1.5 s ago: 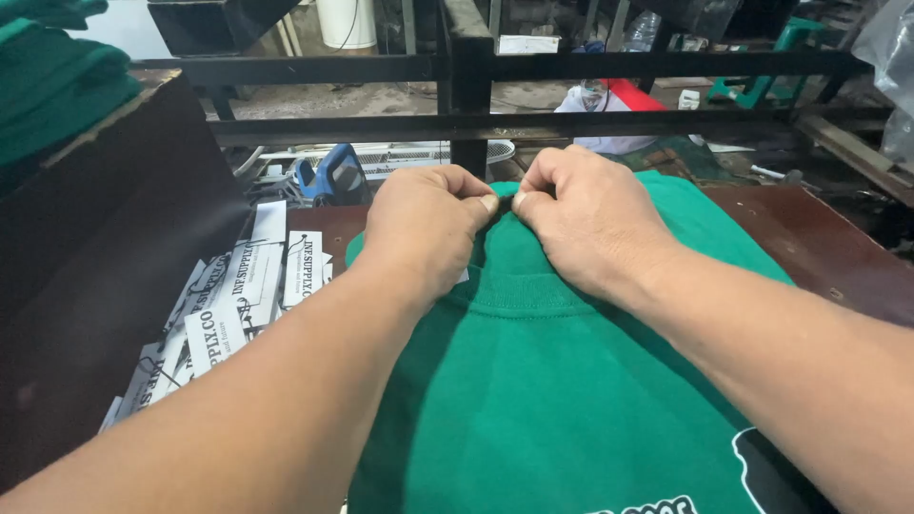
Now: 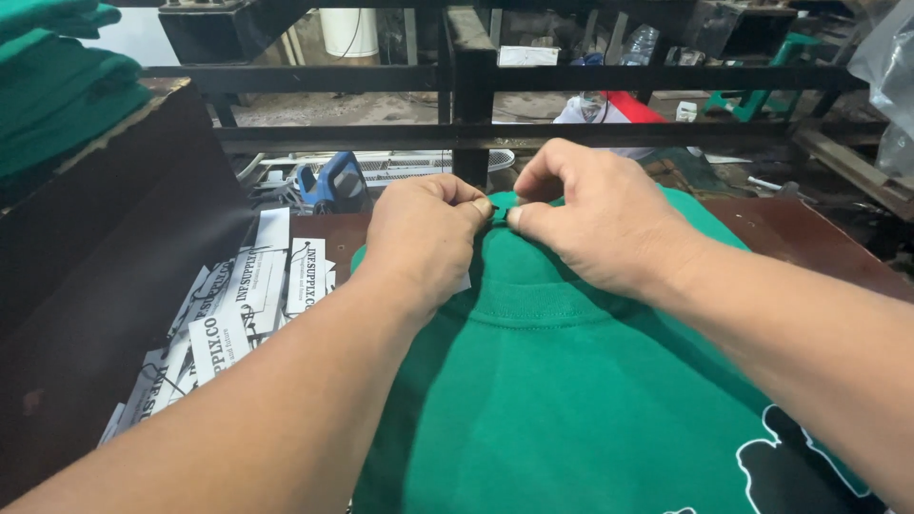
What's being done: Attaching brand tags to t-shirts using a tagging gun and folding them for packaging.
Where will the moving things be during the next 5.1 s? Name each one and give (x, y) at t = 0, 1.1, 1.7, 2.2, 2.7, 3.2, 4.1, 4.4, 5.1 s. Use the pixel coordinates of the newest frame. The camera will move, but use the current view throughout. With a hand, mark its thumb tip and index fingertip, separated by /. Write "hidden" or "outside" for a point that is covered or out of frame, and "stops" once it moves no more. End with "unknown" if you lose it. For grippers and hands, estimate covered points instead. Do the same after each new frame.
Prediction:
white brand tag with black string: (463, 281) (459, 280) (460, 278) (464, 288) (423, 279) (458, 272) hidden hidden hidden
left hand: (487, 208)/(490, 221) (480, 208)/(494, 210) (482, 207)/(495, 210) (495, 215)/(506, 215) (483, 216)/(488, 210) (490, 212)/(493, 219) (492, 205)/(497, 213) (492, 206)/(500, 213) (497, 207)/(507, 213)
right hand: (514, 213)/(524, 204) (538, 210)/(539, 228) (534, 210)/(535, 229) (537, 215)/(541, 232) (534, 214)/(543, 229) (530, 216)/(539, 230) (529, 217)/(540, 229) (527, 222)/(527, 221) (541, 202)/(542, 209)

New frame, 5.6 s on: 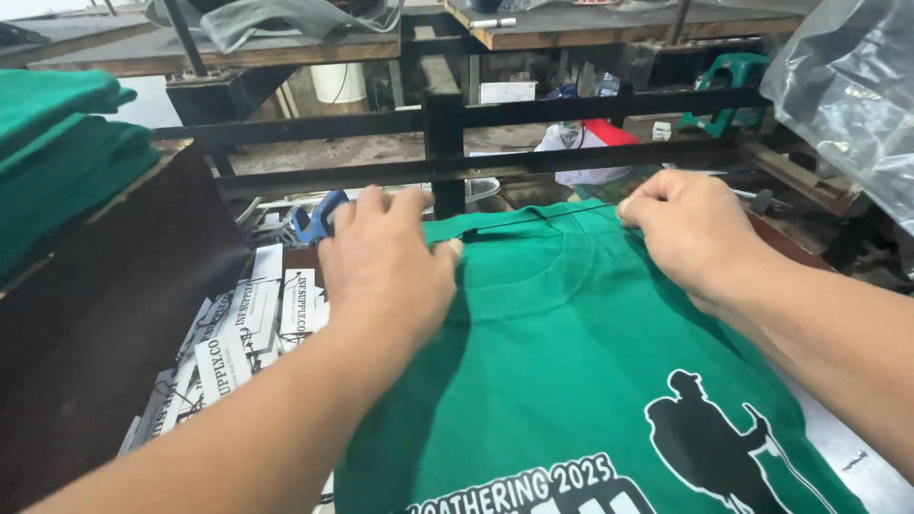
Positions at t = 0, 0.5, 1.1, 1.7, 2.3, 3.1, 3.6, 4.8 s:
green printed t-shirt: (550, 378) (549, 388) (555, 397) (519, 399) (447, 414) (444, 413) (451, 420) (460, 442)
white brand tag with black string: (454, 246) (405, 265) (303, 266) stops
left hand: (453, 242)/(426, 200) (633, 317)/(617, 226) (869, 454)/(730, 325) outside/(727, 363) outside/(649, 399) outside/(650, 356) (706, 493)/(676, 413) outside/(604, 358)
right hand: (623, 212)/(625, 222) (676, 226)/(682, 232) (736, 299)/(734, 308) (686, 300)/(653, 309) (594, 298)/(584, 323) (632, 277)/(623, 303) (641, 291)/(637, 318) (618, 245)/(539, 286)

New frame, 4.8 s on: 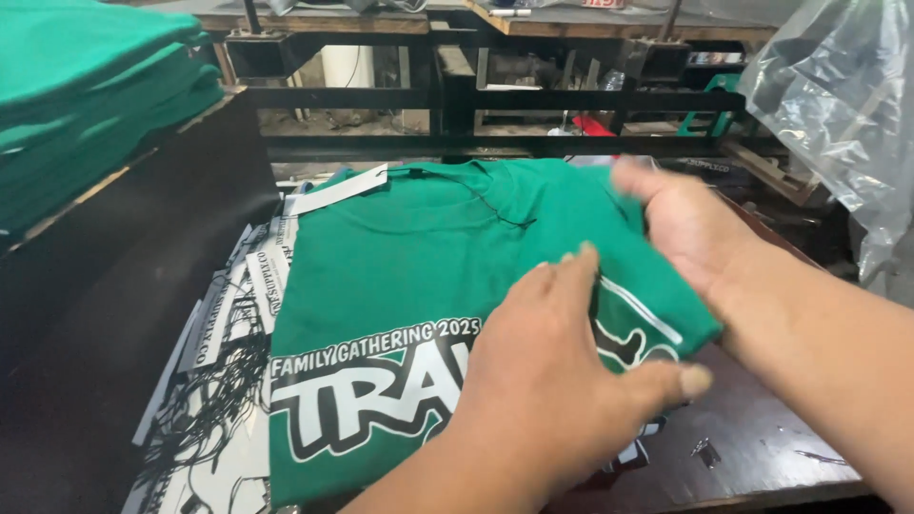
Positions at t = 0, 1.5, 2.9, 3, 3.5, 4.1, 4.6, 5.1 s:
green printed t-shirt: (464, 314) (562, 242) (812, 286) (819, 284) (772, 290) (623, 208) stops
white brand tag with black string: (337, 190) (407, 161) (637, 218) stops
left hand: (699, 377)/(579, 253) (738, 263)/(714, 220) (784, 317)/(714, 278) (786, 316)/(717, 278) (729, 257)/(696, 246) (355, 217)/(346, 192) (303, 283)/(247, 295) (258, 289)/(248, 282)
right hand: (595, 168)/(532, 206) (643, 182)/(627, 195) (779, 257)/(853, 189) (776, 271)/(817, 205) (726, 281)/(738, 254) (508, 193)/(499, 167) (482, 226)/(472, 206) (483, 227)/(473, 206)

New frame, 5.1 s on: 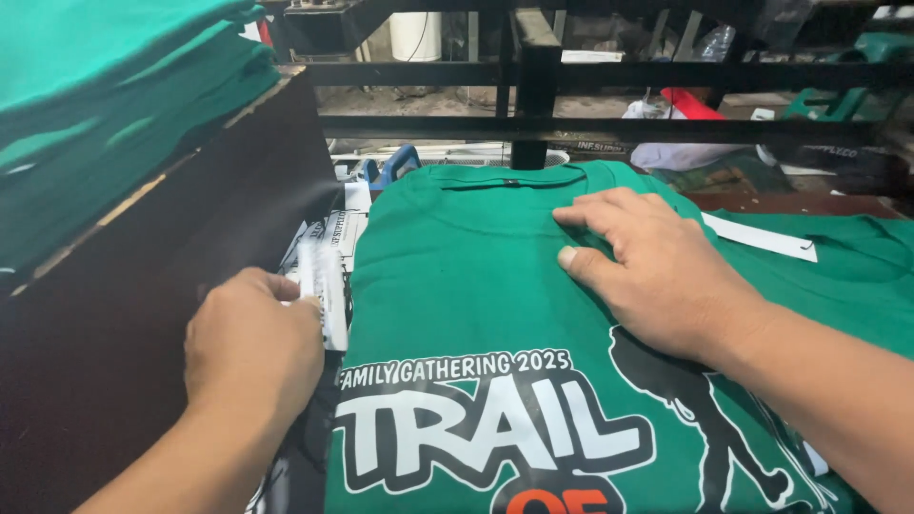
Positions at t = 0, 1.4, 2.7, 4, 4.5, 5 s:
white brand tag with black string: (323, 290) (408, 177) (406, 194) (382, 225) stops
green printed t-shirt: (514, 343) (514, 343) (514, 343) (545, 346) (549, 347) (545, 340)
left hand: (302, 308)/(294, 295) (344, 295)/(366, 279) (386, 248)/(406, 223) (488, 169)/(488, 179) (485, 164)/(487, 170) (479, 167)/(488, 168)
right hand: (569, 252)/(556, 220) (397, 214)/(392, 226) (484, 196)/(491, 212) (521, 179)/(516, 185) (523, 166)/(525, 179) (517, 182)/(511, 181)

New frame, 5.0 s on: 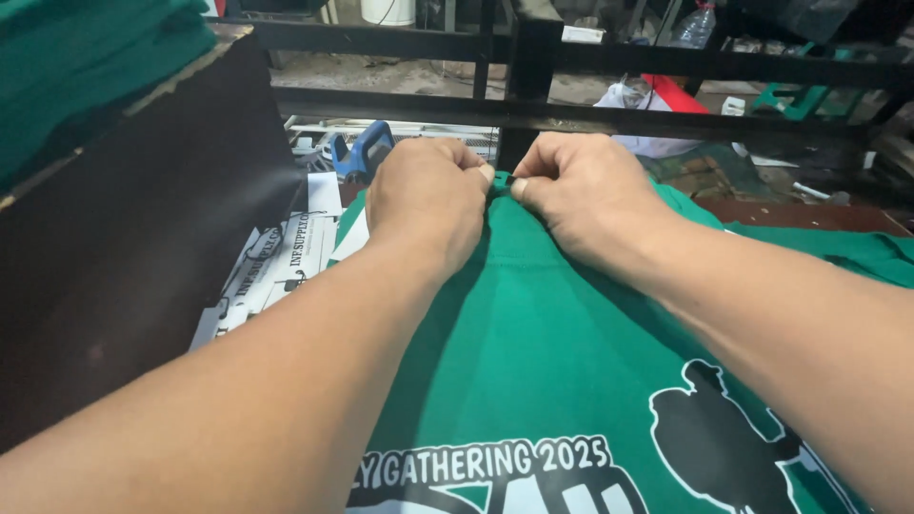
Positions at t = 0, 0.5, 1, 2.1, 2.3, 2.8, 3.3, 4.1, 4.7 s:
white brand tag with black string: (351, 238) (361, 224) (366, 223) (355, 238) stops
right hand: (523, 192)/(514, 190) (523, 196)/(517, 191) (529, 183)/(524, 191) (530, 185)/(529, 201) (530, 183)/(529, 201) (531, 185)/(528, 202) (533, 183)/(530, 200) (531, 184)/(525, 197) (525, 183)/(521, 192)

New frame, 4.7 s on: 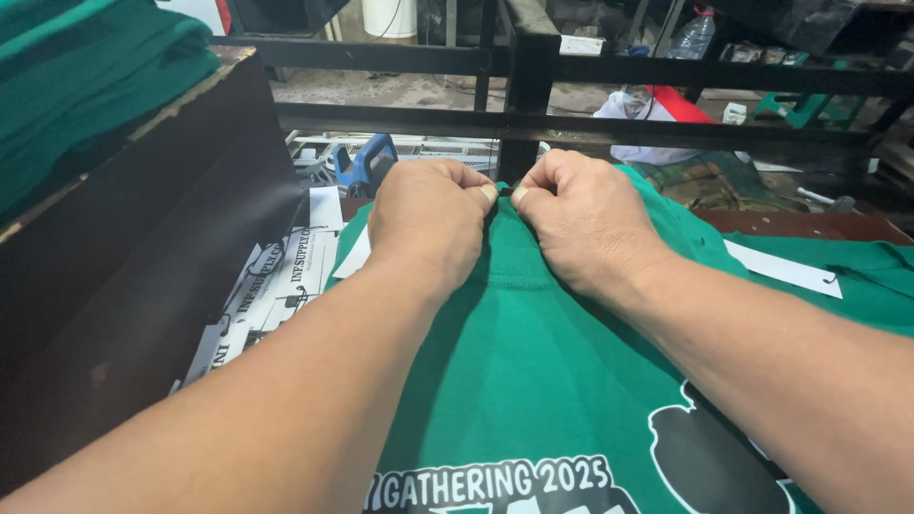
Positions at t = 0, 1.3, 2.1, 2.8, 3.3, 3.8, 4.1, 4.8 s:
left hand: (480, 200)/(492, 195) (481, 189)/(483, 208) (454, 188)/(475, 201) (459, 188)/(480, 200) (461, 190)/(478, 201) (465, 197)/(485, 204) (465, 200)/(486, 205) (471, 203)/(487, 206)
right hand: (525, 196)/(521, 205) (500, 199)/(500, 208) (518, 187)/(511, 194) (515, 191)/(512, 190) (525, 207)/(529, 212) (524, 194)/(531, 216) (530, 191)/(532, 211) (530, 193)/(532, 220)

